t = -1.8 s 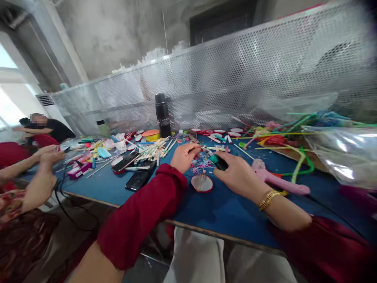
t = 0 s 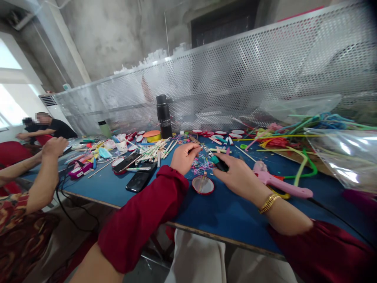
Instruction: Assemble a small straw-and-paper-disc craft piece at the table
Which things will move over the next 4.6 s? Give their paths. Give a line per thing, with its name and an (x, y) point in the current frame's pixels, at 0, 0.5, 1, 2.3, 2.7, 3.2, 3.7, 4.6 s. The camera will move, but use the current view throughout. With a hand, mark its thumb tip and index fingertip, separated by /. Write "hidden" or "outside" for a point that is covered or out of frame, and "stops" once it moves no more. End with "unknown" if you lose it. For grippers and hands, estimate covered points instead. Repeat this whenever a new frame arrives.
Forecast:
teal-handled cutting pliers: (215, 160) (216, 160) (216, 162) (215, 168) (217, 168) (241, 136) (215, 143) (196, 146)
small thin straw piece: (202, 148) (202, 148) (202, 146) (203, 149) (197, 141) (199, 148) (194, 147) hidden
left hand: (200, 148)/(202, 151) (199, 149)/(203, 149) (202, 147)/(202, 150) (205, 150)/(202, 147) (197, 143)/(193, 139) (202, 149)/(200, 149) (196, 148)/(193, 147) (192, 147)/(191, 146)
right hand: (213, 167)/(209, 155) (216, 169)/(212, 168) (214, 170)/(218, 174) (216, 170)/(212, 174) (218, 172)/(208, 175) (232, 144)/(235, 145) (214, 153)/(218, 148) (194, 152)/(196, 143)

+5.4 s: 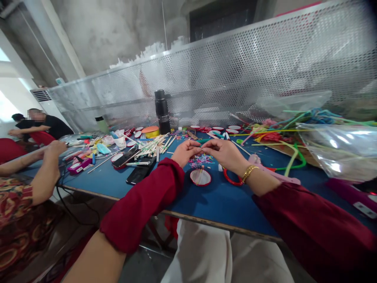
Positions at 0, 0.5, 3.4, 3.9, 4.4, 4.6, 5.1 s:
pink hot glue gun: (258, 163) (258, 163) (281, 139) (239, 155) stops
right hand: (201, 149)/(201, 149) (202, 147)/(207, 152) (266, 142)/(262, 150) (241, 156)/(231, 169) (240, 156)/(231, 171) (240, 156)/(231, 171) (241, 157)/(234, 173)

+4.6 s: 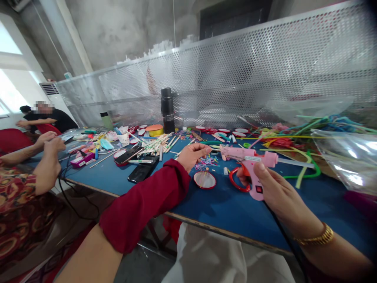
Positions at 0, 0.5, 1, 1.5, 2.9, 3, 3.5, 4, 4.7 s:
pink hot glue gun: (250, 160) (249, 161) (249, 161) (249, 161) (273, 179) stops
white paper disc with red rim: (204, 180) (204, 180) (204, 180) (204, 180) (204, 180) (204, 180) (203, 179) (204, 179) (213, 174)
right hand: (252, 161)/(239, 176) (252, 162)/(242, 178) (253, 162)/(244, 179) (251, 162)/(243, 180) (276, 180)/(291, 175) (259, 182)/(271, 172) (205, 186)/(212, 178) (204, 187)/(209, 175) (213, 182)/(221, 167)

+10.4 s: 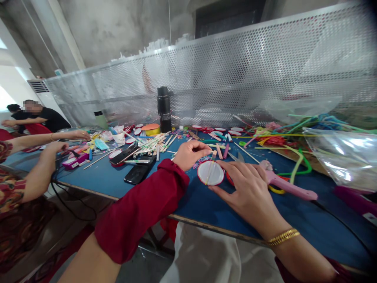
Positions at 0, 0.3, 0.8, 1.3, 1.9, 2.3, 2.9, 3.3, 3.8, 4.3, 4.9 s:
left hand: (213, 151)/(211, 152) (213, 150)/(210, 152) (213, 150)/(210, 152) (213, 150)/(210, 152) (213, 148)/(209, 151) (212, 146)/(210, 150) (205, 143)/(207, 152) (209, 157)/(205, 167) (214, 169)/(203, 171) (215, 170)/(203, 171) (211, 178)/(199, 178)

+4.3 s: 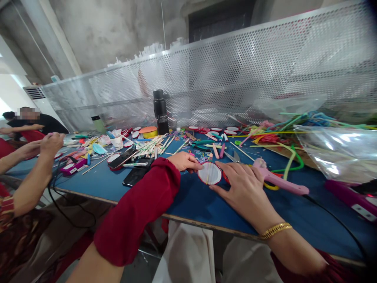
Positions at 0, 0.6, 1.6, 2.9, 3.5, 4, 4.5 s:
white paper disc with red rim: (209, 174) (208, 179) (207, 183) stops
left hand: (211, 170)/(200, 171) (208, 178)/(197, 178) (199, 162)/(200, 165) (204, 165)/(204, 163) (204, 165)/(204, 163) (203, 164)/(203, 163) (205, 163)/(206, 161)
right hand: (213, 180)/(216, 164) (211, 186)/(214, 170) (210, 189)/(212, 171) (211, 189)/(211, 171) (211, 189)/(211, 172) (211, 190)/(210, 172) (213, 186)/(216, 167)

